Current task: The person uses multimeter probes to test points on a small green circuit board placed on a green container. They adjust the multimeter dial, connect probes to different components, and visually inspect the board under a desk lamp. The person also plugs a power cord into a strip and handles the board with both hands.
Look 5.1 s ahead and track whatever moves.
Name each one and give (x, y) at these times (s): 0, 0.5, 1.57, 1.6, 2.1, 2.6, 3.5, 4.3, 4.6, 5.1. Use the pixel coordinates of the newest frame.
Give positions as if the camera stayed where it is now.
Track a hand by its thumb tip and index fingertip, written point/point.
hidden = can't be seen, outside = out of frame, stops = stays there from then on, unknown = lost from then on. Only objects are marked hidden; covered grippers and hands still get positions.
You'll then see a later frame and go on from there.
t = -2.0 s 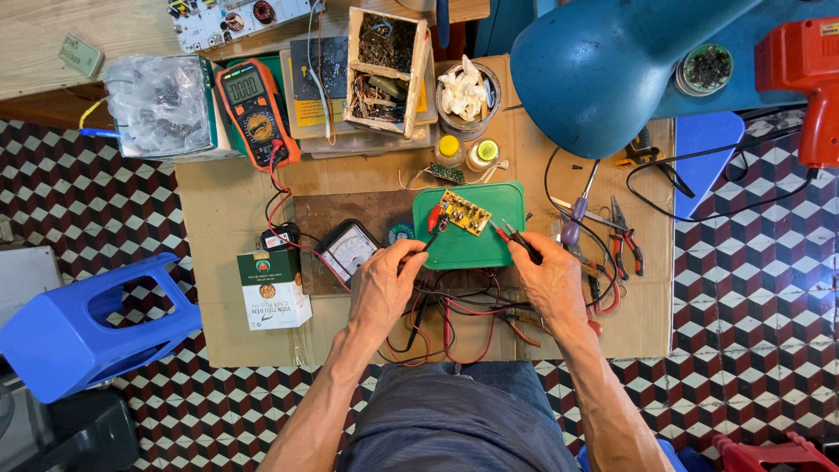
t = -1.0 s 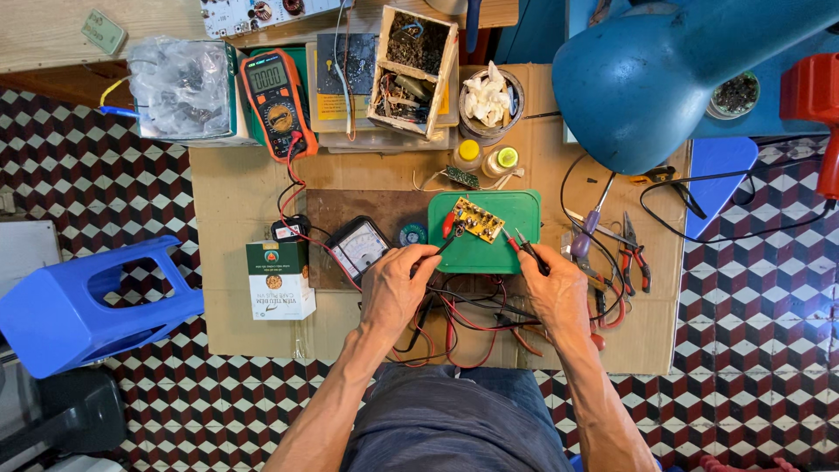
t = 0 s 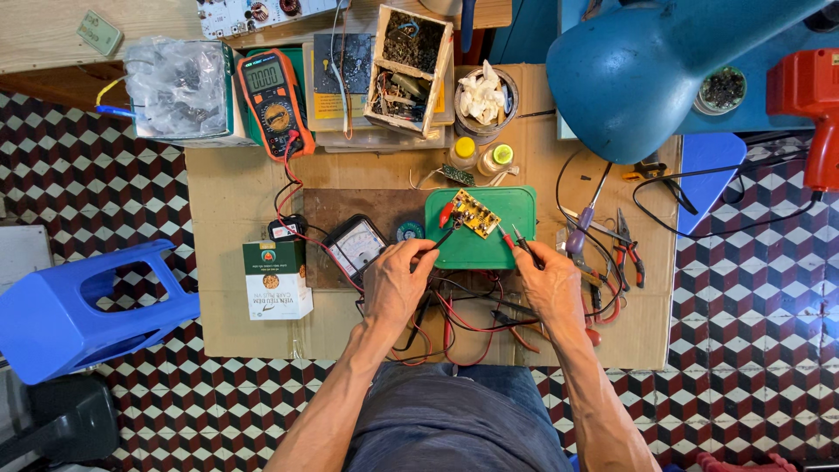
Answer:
slim black test probe: (438, 243) (441, 241) (444, 231) (443, 231) (454, 240) (470, 252) stops
red multimeter probe: (509, 241) (511, 240) (518, 224) stops
black multimeter probe: (527, 248) (528, 241) (534, 221) (534, 221) (536, 228) stops
left hand: (435, 253)/(430, 246) (474, 288)/(472, 284) (443, 258)/(419, 245) (444, 256)/(422, 244) (445, 261)/(437, 258) (468, 281)/(461, 278) (463, 280)/(456, 276) stops
right hand: (517, 250)/(519, 248) (519, 247)/(515, 260) (525, 228)/(525, 238) (525, 228)/(526, 239) (528, 235)/(528, 240) stops

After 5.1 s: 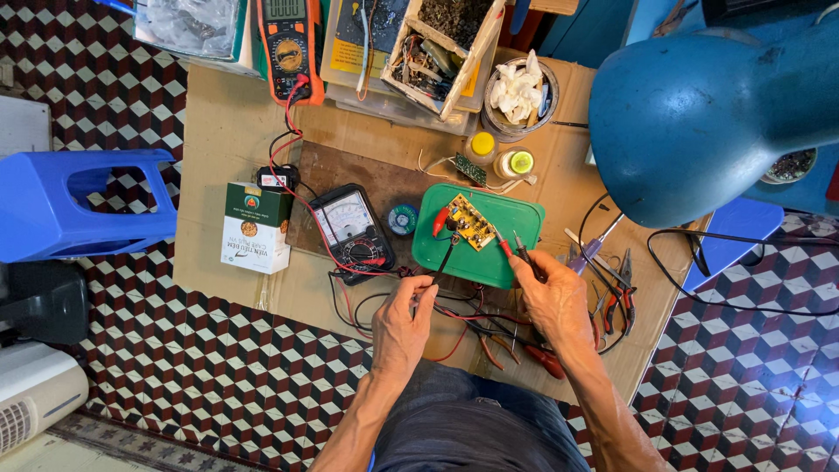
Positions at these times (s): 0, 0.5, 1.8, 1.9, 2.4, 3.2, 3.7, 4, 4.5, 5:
slim black test probe: (444, 260) (444, 258) (428, 267) (428, 267) (424, 268) (437, 258) (426, 254) stops
red multimeter probe: (506, 248) (507, 245) (501, 256) (500, 256) (502, 253) (525, 268) (480, 292) (465, 310) (412, 305) (435, 299)
black multimeter probe: (526, 256) (527, 252) (523, 268) (522, 268) (526, 267) (546, 277) (516, 298) (521, 298) (575, 339) (526, 289)
left hand: (433, 290)/(428, 282) (433, 287)/(426, 279) (423, 288)/(418, 282) (421, 287)/(416, 282) (418, 288)/(414, 283) (433, 284)/(422, 266) (485, 329)/(482, 302) (471, 321)/(461, 301) (414, 309)/(415, 295) (437, 305)/(441, 291)
right hand: (513, 261)/(510, 265) (515, 257)/(512, 263) (510, 273)/(513, 266) (509, 274)/(514, 267) (511, 271)/(516, 263) (533, 291)/(526, 288) (503, 313)/(497, 307) (515, 312)/(505, 320) (590, 322)/(572, 290) (526, 304)/(522, 279)

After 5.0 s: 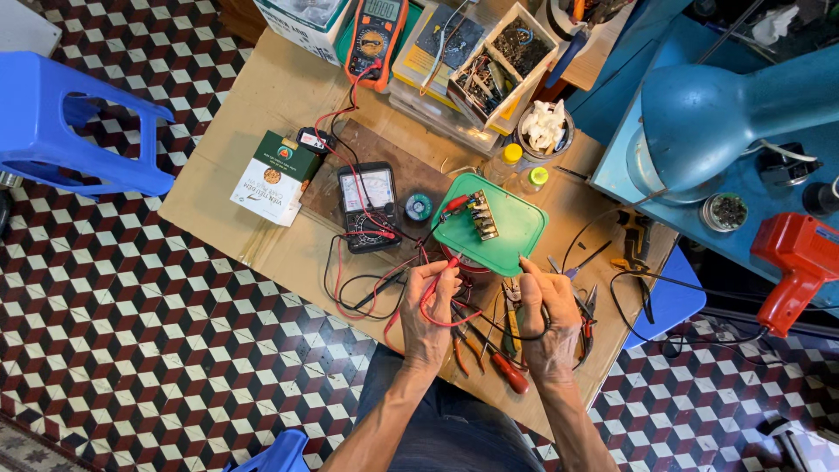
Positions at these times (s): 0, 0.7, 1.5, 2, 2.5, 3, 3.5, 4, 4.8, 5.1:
red multimeter probe: (444, 270) (451, 257) (466, 261) (469, 263) (474, 262) stops
black multimeter probe: (528, 271) (516, 249) (514, 250) (514, 251) (515, 252) (515, 251) (518, 255) (513, 253) stops
left hand: (449, 272)/(448, 268) (456, 262)/(453, 257) (471, 268)/(464, 257) (474, 268)/(467, 260) (479, 266)/(472, 260) (480, 263)/(474, 255) stops
right hand: (527, 282)/(526, 264) (523, 255)/(517, 247) (518, 258)/(517, 253) (519, 258)/(518, 251) (520, 259)/(518, 252) (521, 258)/(517, 253) (526, 262)/(521, 256) (521, 261)/(516, 255) (520, 256)/(515, 254) (516, 256)/(512, 253)

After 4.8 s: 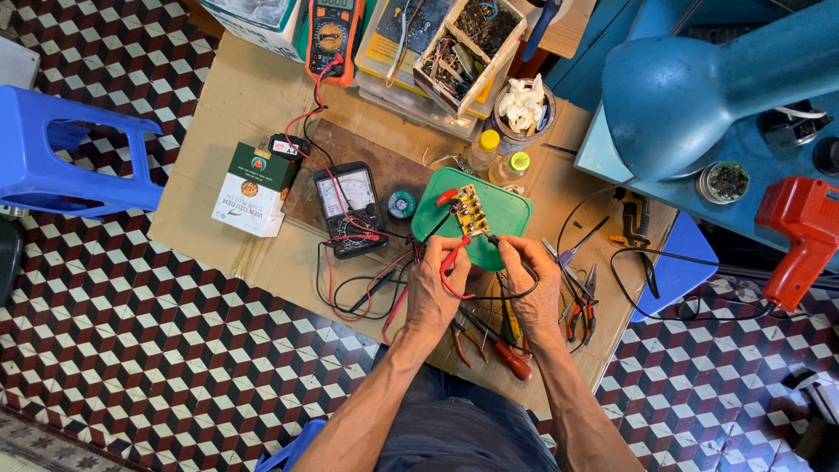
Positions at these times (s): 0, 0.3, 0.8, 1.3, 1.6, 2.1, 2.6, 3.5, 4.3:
red multimeter probe: (456, 250) (455, 251) (457, 249) (458, 249) (459, 249) (456, 244) (451, 225) (451, 236) (449, 239)
black multimeter probe: (496, 241) (493, 240) (495, 239) (495, 239) (495, 239) (495, 240) (490, 222) (494, 235) (494, 239)
left hand: (464, 252)/(456, 245) (462, 252)/(454, 246) (464, 251)/(455, 244) (466, 251)/(457, 244) (469, 249)/(458, 241) (467, 242)/(456, 237) (463, 220)/(452, 217) (459, 233)/(451, 230) (457, 240)/(452, 235)
right hand: (505, 246)/(500, 242) (500, 246)/(498, 242) (501, 242)/(500, 240) (503, 242)/(500, 241) (503, 242)/(500, 239) (503, 244)/(502, 241) (500, 226)/(496, 225) (504, 238)/(499, 237) (503, 241)/(500, 243)

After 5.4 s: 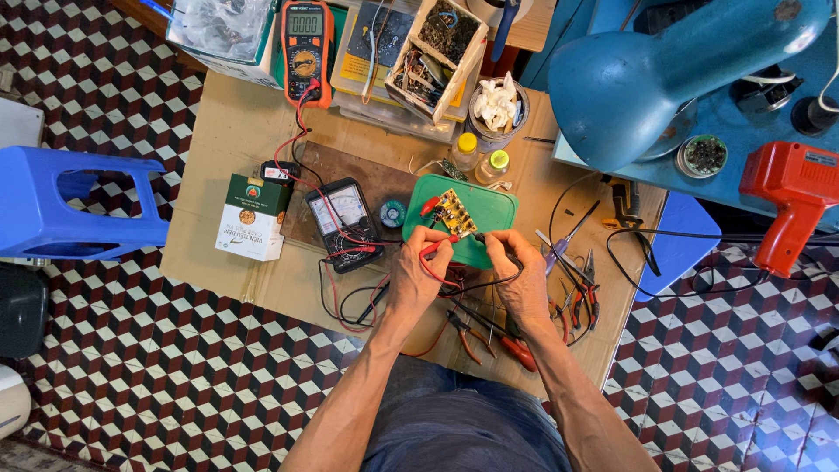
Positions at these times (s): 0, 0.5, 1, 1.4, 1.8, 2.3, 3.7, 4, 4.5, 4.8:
left hand: (447, 244)/(440, 241) (445, 240)/(440, 239) (443, 226)/(436, 225) (443, 227)/(438, 224) (445, 243)/(441, 237) (445, 246)/(441, 240) (449, 248)/(445, 241) (452, 247)/(446, 240) (449, 236)/(444, 232) (450, 231)/(445, 228)
right hand: (490, 240)/(487, 241) (490, 238)/(488, 240) (487, 228)/(485, 228) (489, 233)/(487, 234) (491, 246)/(488, 245) (488, 251)/(488, 248) (474, 262)/(481, 249) (474, 261)/(482, 249) (473, 253)/(480, 242) (473, 251)/(479, 240)

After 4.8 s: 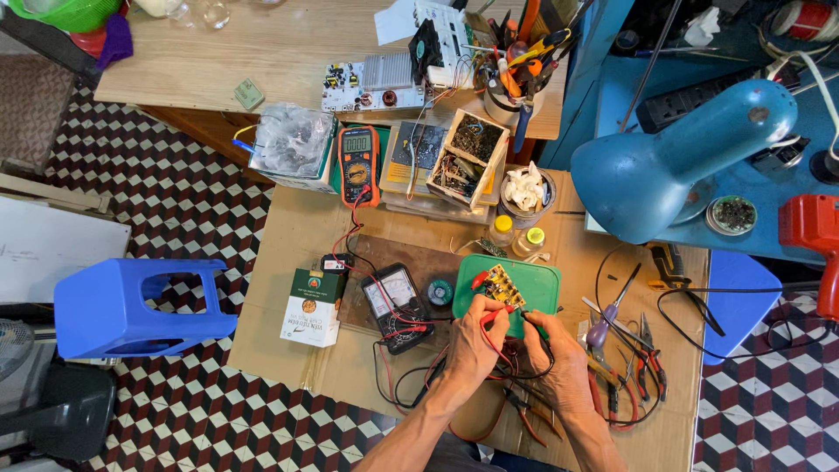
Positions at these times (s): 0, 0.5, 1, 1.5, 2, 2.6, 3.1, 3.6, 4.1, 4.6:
red multimeter probe: (494, 316) (494, 321) (497, 328) (496, 327) (497, 329) (456, 340) (466, 345) (468, 338) (473, 338) (496, 389)
black multimeter probe: (527, 316) (530, 323) (533, 326) (533, 325) (533, 325) (537, 324) (539, 321) (544, 323) (557, 328) (583, 382)
left hand: (502, 311)/(497, 307) (501, 320)/(497, 314) (504, 326)/(499, 321) (504, 326)/(497, 319) (506, 330)/(500, 325) (461, 345)/(458, 339) (479, 343)/(476, 335) (478, 335)/(481, 338) (480, 333)/(481, 337) (505, 392)/(505, 373)
right hand: (527, 329)/(532, 317) (532, 333)/(534, 321) (534, 336)/(537, 325) (534, 336)/(537, 325) (534, 337)/(537, 325) (535, 333)/(540, 322) (542, 328)/(543, 321) (549, 327)/(545, 323) (552, 336)/(553, 325) (577, 389)/(582, 375)

